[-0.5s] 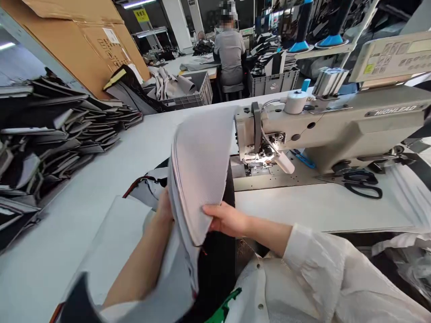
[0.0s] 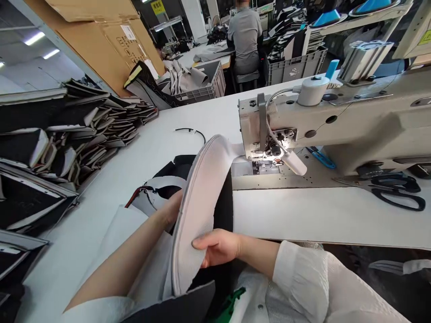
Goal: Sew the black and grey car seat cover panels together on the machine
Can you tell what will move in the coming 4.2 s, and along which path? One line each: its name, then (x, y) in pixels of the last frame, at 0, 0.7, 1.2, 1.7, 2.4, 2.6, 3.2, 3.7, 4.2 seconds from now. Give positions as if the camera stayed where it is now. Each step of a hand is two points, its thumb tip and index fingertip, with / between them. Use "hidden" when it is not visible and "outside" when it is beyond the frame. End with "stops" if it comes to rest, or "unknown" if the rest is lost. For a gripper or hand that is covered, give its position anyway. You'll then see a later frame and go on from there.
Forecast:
black seat cover panel with orange stripe: (165, 193) (165, 193) (186, 179) (203, 178) (214, 179) (214, 178) (214, 176) (215, 179) (214, 172)
curved grey seat cover panel: (199, 206) (195, 222) (199, 230) (215, 231) (219, 237) (220, 238) (226, 235) (228, 241) (233, 230)
right hand: (188, 246)/(195, 260) (198, 250)/(191, 242) (222, 225)/(218, 219) (242, 226)/(235, 220) (254, 239)/(245, 229) (255, 237)/(246, 227) (257, 232)/(250, 223) (257, 235)/(250, 227) (260, 221)/(256, 219)

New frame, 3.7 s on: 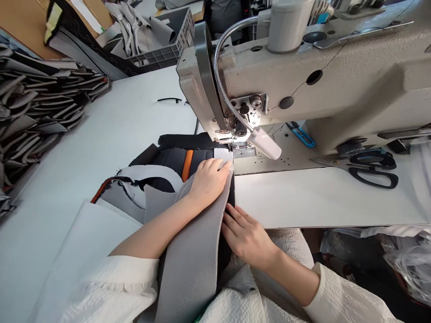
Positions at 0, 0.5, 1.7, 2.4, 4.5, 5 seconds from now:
black seat cover panel with orange stripe: (176, 170) (177, 158) (181, 153) (183, 152) hidden (182, 156)
curved grey seat cover panel: (192, 242) (200, 227) (202, 218) (209, 220) hidden (209, 223)
narrow grey strip with black edge: hidden hidden hidden hidden outside (266, 229)
left hand: (226, 171)/(230, 163) (225, 162)/(230, 156) stops
right hand: (225, 232)/(219, 223) (229, 216)/(225, 213) (239, 166)/(238, 165) (236, 179)/(242, 178) outside (270, 297)/(271, 307)

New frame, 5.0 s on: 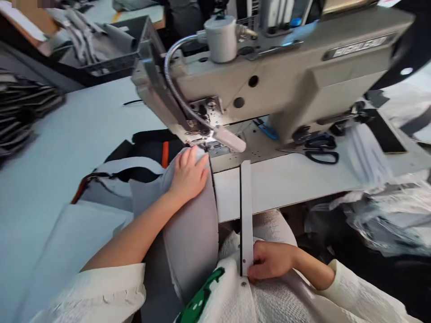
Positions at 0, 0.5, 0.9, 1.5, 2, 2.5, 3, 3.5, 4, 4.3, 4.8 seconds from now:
black seat cover panel with orange stripe: (152, 161) (151, 151) (151, 151) (148, 149) (158, 152) (161, 151) (159, 151) (157, 151) (159, 151) (153, 151) (156, 145)
curved grey seat cover panel: (192, 224) (184, 207) (170, 187) (171, 215) (184, 225) (186, 227) (186, 228) (185, 228) (184, 230) (186, 227) (179, 220)
narrow grey strip with black edge: (246, 218) (232, 198) (223, 215) (215, 209) (216, 205) (214, 208) (215, 209) (215, 209) (215, 218) (214, 218) (211, 192)
left hand: (204, 170)/(206, 158) (235, 249)/(229, 249) (204, 271)/(181, 267) (191, 168)/(200, 163) (205, 168)/(206, 157) (205, 167)/(206, 158) (206, 167)/(206, 157) (205, 167)/(206, 158) (204, 167)/(206, 159) (205, 166)/(206, 157) (208, 186)/(207, 162)
right hand: (254, 277)/(256, 286) (228, 186)/(219, 181) (215, 219)/(209, 185) (207, 204)/(206, 179) (208, 208)/(209, 178) (208, 218)/(208, 188) (209, 218)/(210, 189) (210, 218)/(210, 189) (213, 204)/(209, 200) (215, 201)/(211, 201) (207, 208)/(213, 214)

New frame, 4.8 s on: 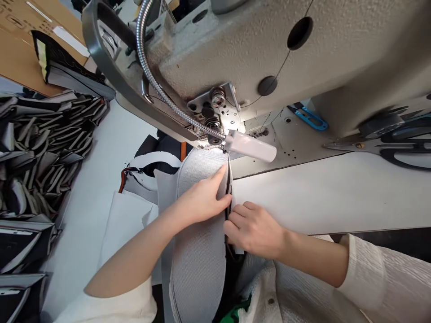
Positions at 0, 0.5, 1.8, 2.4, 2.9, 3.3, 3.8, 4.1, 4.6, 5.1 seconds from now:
black seat cover panel with orange stripe: (163, 160) (230, 238) (234, 256) (224, 212) (238, 259) (229, 244) (229, 236) (217, 253) (229, 254) (221, 225)
curved grey seat cover panel: (199, 238) (191, 240) (205, 230) (197, 227) (207, 222) (201, 211) (200, 182) (198, 184) (202, 181) (199, 167)
narrow grey strip with black edge: (232, 205) (240, 233) hidden hidden hidden hidden hidden hidden hidden hidden
left hand: (229, 196)/(227, 165) (216, 191)/(229, 170) (220, 173)/(226, 155) (213, 189)/(223, 164) (222, 189)/(226, 163) (217, 176)/(226, 168) (214, 208)/(223, 178) (203, 208)/(217, 182) (219, 205)/(228, 180) (214, 180)/(224, 163)
right hand: (228, 226)/(235, 233) (228, 199)/(232, 203) (232, 225)/(225, 217) (221, 245)/(223, 243) (232, 231)/(228, 224) (227, 214)/(220, 207) (237, 216)/(223, 202) (214, 224)/(223, 224) (239, 212)/(238, 211) (236, 189)/(227, 187)

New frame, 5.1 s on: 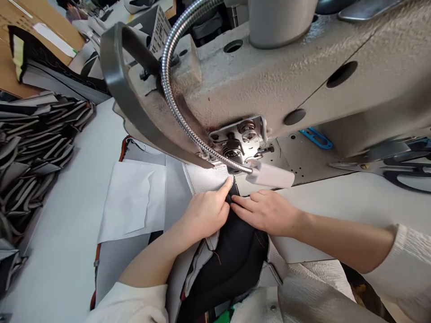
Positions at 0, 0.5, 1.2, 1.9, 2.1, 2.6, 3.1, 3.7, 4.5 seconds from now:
black seat cover panel with orange stripe: (232, 253) (226, 249) (231, 255) (218, 245) (214, 247) (186, 249) (188, 267) (186, 252) (149, 195)
curved grey seat cover panel: (203, 184) (203, 184) (202, 186) (189, 190) (187, 187) (215, 180) (176, 195) (179, 195) (191, 173)
left hand: (220, 199)/(229, 179) (211, 211)/(225, 184) (224, 207)/(229, 182) (232, 177)/(238, 182) (229, 190)/(237, 181) (198, 202)/(212, 185) (225, 196)/(221, 204) (226, 189)/(229, 186) (207, 193)/(218, 180)
right hand: (245, 209)/(234, 206) (252, 222)/(233, 220) (255, 208)/(240, 210) (247, 188)/(230, 184) (255, 198)/(236, 197) (237, 219)/(242, 221) (239, 219)/(231, 209) (239, 209)/(228, 198) (231, 204)/(225, 191)

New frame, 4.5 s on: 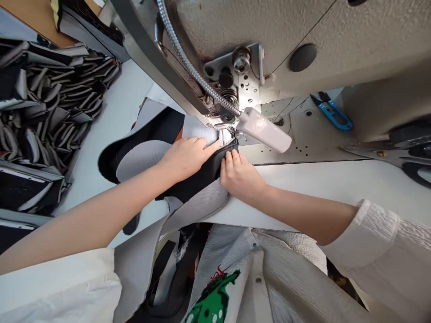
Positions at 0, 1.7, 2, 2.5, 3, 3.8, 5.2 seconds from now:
black seat cover panel with orange stripe: (152, 144) (167, 163) (145, 135) (149, 138) (148, 136) (149, 138) (148, 140)
curved grey seat cover panel: (192, 133) (139, 184) (151, 184) (158, 191) (153, 192) (182, 158) (169, 198)
left hand: (204, 155)/(218, 147) (212, 134)/(219, 134) (213, 137)/(214, 144) (217, 144)/(217, 148) (205, 153)/(221, 145) (218, 158)/(227, 151) (224, 158)/(229, 156)
right hand: (225, 170)/(222, 158) (230, 142)/(230, 145) (238, 166)/(227, 147) (235, 157)/(229, 148) (232, 180)/(232, 164) (235, 165)/(227, 155) unknown

